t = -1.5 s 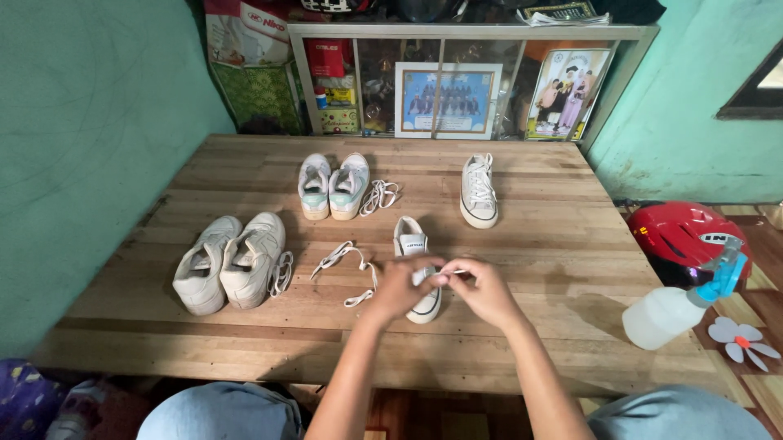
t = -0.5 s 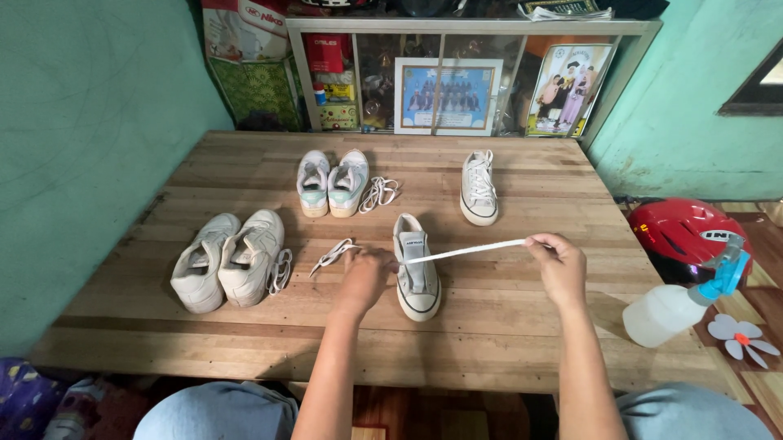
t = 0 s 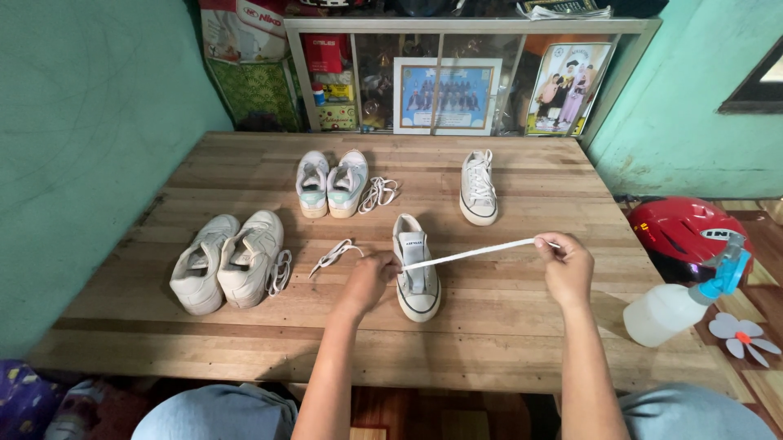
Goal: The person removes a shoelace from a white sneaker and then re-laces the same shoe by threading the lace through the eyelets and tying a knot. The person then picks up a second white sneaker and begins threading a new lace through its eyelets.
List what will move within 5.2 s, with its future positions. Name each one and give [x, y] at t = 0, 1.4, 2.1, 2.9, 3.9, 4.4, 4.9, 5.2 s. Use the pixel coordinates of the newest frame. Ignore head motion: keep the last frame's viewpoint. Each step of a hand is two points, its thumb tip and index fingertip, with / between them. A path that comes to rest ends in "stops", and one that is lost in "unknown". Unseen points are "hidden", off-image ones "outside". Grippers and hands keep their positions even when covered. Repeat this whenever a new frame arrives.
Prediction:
white flat shoelace: [422, 264] [375, 271] [432, 268] [434, 263] [434, 257] [439, 309] [440, 274] [443, 270]
left hand: [391, 269]/[398, 266] [448, 288]/[444, 289] [422, 271]/[423, 270] [411, 275]/[413, 272] [382, 262]/[384, 267] [417, 277]/[418, 283] [430, 278]/[432, 271] [429, 278]/[430, 272]
right hand: [537, 240]/[539, 238] [449, 283]/[446, 288] [481, 255]/[477, 258] [515, 240]/[510, 247] [532, 244]/[533, 247] [440, 277]/[433, 271] [445, 269]/[445, 276] [452, 263]/[452, 271]

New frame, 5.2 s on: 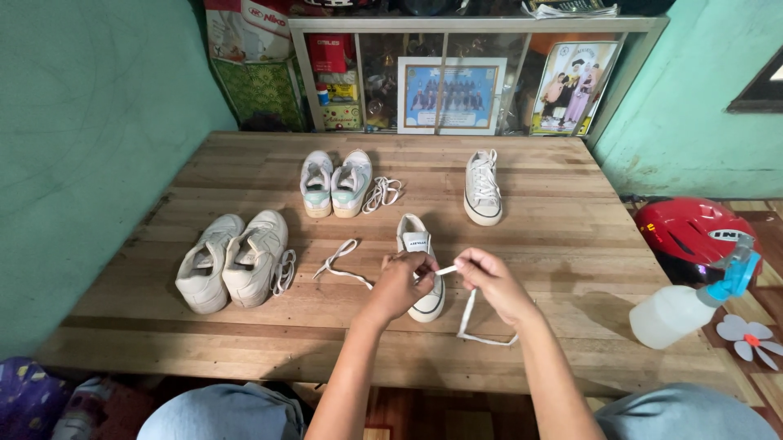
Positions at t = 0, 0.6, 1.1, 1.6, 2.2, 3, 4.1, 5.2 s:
white flat shoelace: [447, 270] [462, 257] [472, 253] [485, 249] [469, 307] [475, 296] [495, 290] [480, 315]
left hand: [433, 278]/[434, 272] [419, 269]/[423, 265] [415, 267]/[411, 274] [395, 262]/[392, 271] [423, 278]/[424, 282] [433, 268]/[430, 273] [415, 266]/[414, 274] [432, 271]/[430, 282]
right hand: [456, 263]/[456, 271] [496, 244]/[494, 253] [519, 235]/[516, 245] [542, 233]/[537, 241] [451, 279]/[445, 270] [464, 261]/[461, 269] [501, 246]/[497, 251] [449, 277]/[443, 279]

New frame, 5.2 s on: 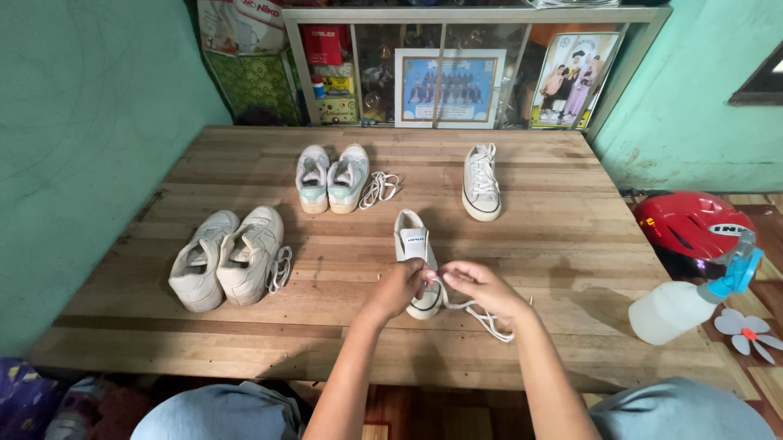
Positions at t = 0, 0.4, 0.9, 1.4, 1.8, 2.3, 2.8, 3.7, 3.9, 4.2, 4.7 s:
white flat shoelace: [480, 314] [481, 313] [492, 304] [494, 300] [497, 297] [501, 292] [506, 290] [493, 305] [493, 306] [492, 312] [487, 317]
left hand: [431, 270]/[429, 281] [437, 280]/[438, 279] [436, 273]/[431, 288] [422, 267]/[420, 279] [407, 264]/[408, 281] [393, 262]/[396, 278] [370, 260]/[374, 273] [319, 236]/[325, 247] [310, 233]/[321, 244] [320, 233]/[330, 244] [308, 231]/[321, 241]
right hand: [448, 276]/[442, 278] [454, 270]/[451, 277] [479, 255]/[474, 260] [499, 246]/[496, 251] [518, 240]/[512, 245] [540, 234]/[539, 239] [559, 233]/[555, 236] [490, 289]/[492, 294] [487, 290]/[489, 296] [483, 297]/[483, 299] [473, 303]/[474, 307]

